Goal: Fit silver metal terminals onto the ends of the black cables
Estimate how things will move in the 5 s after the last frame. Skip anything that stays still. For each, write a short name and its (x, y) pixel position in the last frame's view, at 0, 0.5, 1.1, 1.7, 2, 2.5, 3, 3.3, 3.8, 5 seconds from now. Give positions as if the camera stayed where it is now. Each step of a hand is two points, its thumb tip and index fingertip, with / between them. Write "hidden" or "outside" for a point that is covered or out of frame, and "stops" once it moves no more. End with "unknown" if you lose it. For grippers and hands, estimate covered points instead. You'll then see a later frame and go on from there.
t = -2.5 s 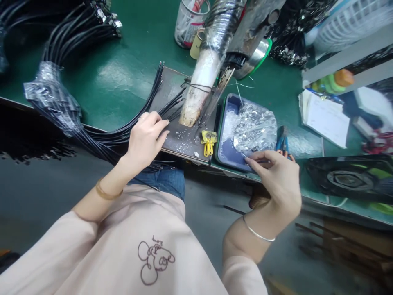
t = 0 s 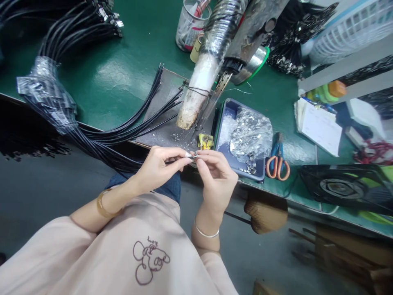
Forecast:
silver metal terminal: (194, 157) (196, 162) (199, 154) (192, 159) (191, 160) (190, 162) (205, 162) (190, 161) (193, 157) (188, 154)
left hand: (191, 160)/(188, 169) (191, 166)/(194, 169) (186, 163)/(184, 160) (188, 163)/(187, 168) (188, 160)/(180, 172) (190, 164)/(183, 175) (185, 161)/(186, 161) (186, 161)/(182, 164) (188, 160)/(183, 165) (185, 154)/(180, 161)
right hand: (198, 159)/(196, 160) (197, 164)/(196, 165) (200, 160)/(199, 157) (198, 161)/(195, 162) (196, 160)/(194, 161) (193, 163)/(190, 164) (211, 160)/(211, 162) (192, 169)/(193, 169) (203, 163)/(205, 166) (190, 159)/(189, 164)

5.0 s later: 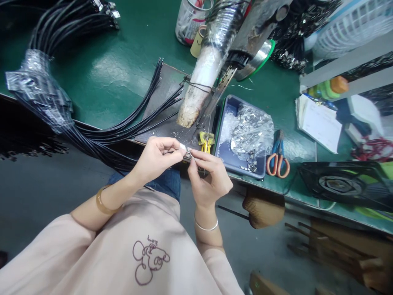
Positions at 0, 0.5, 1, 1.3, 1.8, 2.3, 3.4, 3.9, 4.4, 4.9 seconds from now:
black cable: (125, 157) (127, 152) (127, 150) (127, 150) (127, 151) (127, 149) (128, 149) (125, 157) (117, 164) (124, 163)
thin silver solder wire: hidden hidden hidden hidden hidden hidden hidden hidden (205, 142) (230, 109)
silver metal terminal: (189, 153) (191, 144) (193, 139) (193, 140) (193, 141) (191, 144) (191, 144) (194, 159) (185, 163) (193, 184)
left hand: (186, 153)/(181, 160) (189, 145)/(187, 151) (191, 142)/(191, 144) (191, 141)/(191, 144) (189, 143)/(191, 147) (191, 144)/(187, 151) (189, 146)/(185, 153) (189, 159)/(183, 171) (184, 167)/(183, 176) (185, 183)/(183, 190)
right hand: (191, 158)/(190, 163) (194, 151)/(193, 156) (195, 146)/(194, 149) (194, 147)/(193, 152) (195, 144)/(193, 147) (194, 150)/(195, 152) (195, 149)/(195, 152) (198, 157)/(200, 162) (187, 165)/(184, 168) (229, 149)/(229, 151)

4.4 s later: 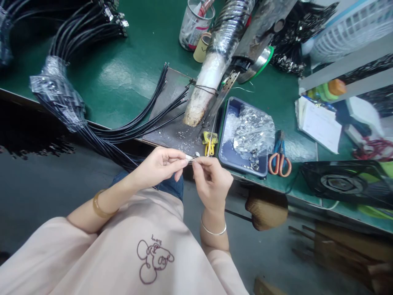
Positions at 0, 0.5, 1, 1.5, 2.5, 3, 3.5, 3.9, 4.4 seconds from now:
black cable: (128, 160) (132, 161) (128, 155) (135, 154) (133, 156) (134, 156) (128, 154) (132, 153) (137, 154)
thin silver solder wire: (211, 139) (233, 109) (230, 117) (214, 128) (210, 132) (214, 128) (233, 108) (230, 120) (221, 125)
silver metal terminal: (192, 160) (198, 181) (187, 158) (198, 152) (198, 153) (200, 154) (194, 190) (194, 160) (201, 153)
left hand: (191, 163)/(189, 172) (191, 180)/(188, 188) (190, 160)/(179, 165) (192, 158)/(187, 159) (195, 160)/(189, 160) (197, 158)/(191, 162) (190, 190)/(185, 194) (195, 160)/(187, 163) (194, 159)/(191, 161)
right hand: (193, 161)/(191, 164) (232, 147)/(232, 150) (244, 145)/(245, 149) (204, 156)/(203, 158) (200, 156)/(197, 158) (202, 158)/(201, 161) (233, 145)/(234, 147) (244, 152)/(245, 156) (207, 154)/(200, 162)

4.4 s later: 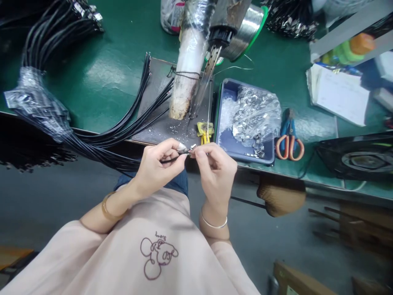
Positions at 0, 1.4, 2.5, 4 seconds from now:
black cable: (122, 159) (119, 158) (122, 148) (122, 152)
thin silver solder wire: (209, 115) (206, 125) (203, 107) (204, 106)
silver metal terminal: (192, 148) (190, 149) (186, 131) (186, 132)
left hand: (185, 156)/(182, 158) (187, 153)/(185, 155) (182, 135)/(182, 139) (182, 133)/(180, 141)
right hand: (198, 149)/(191, 159) (216, 152)/(215, 151) (190, 140)/(188, 145) (190, 139)/(188, 145)

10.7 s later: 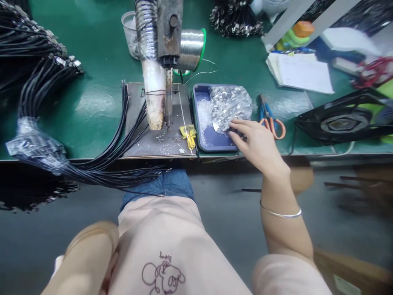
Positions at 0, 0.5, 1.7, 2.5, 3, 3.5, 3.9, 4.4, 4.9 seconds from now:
black cable: hidden hidden hidden (102, 179) (117, 165) (103, 175) (111, 179) stops
thin silver solder wire: (185, 123) (185, 123) hidden (197, 91) (200, 91) (204, 92) (193, 109) (178, 132) (176, 136)
silver metal terminal: hidden hidden hidden hidden hidden (232, 134) (180, 156) (175, 155) (172, 155)
right hand: (228, 132)/(222, 126) (234, 131)/(228, 130) (244, 124)/(242, 122) (217, 133)/(225, 139) (229, 132)/(231, 137) (231, 133)/(237, 138) (188, 158)/(189, 163) (180, 152)/(174, 153) (175, 156)/(171, 158)

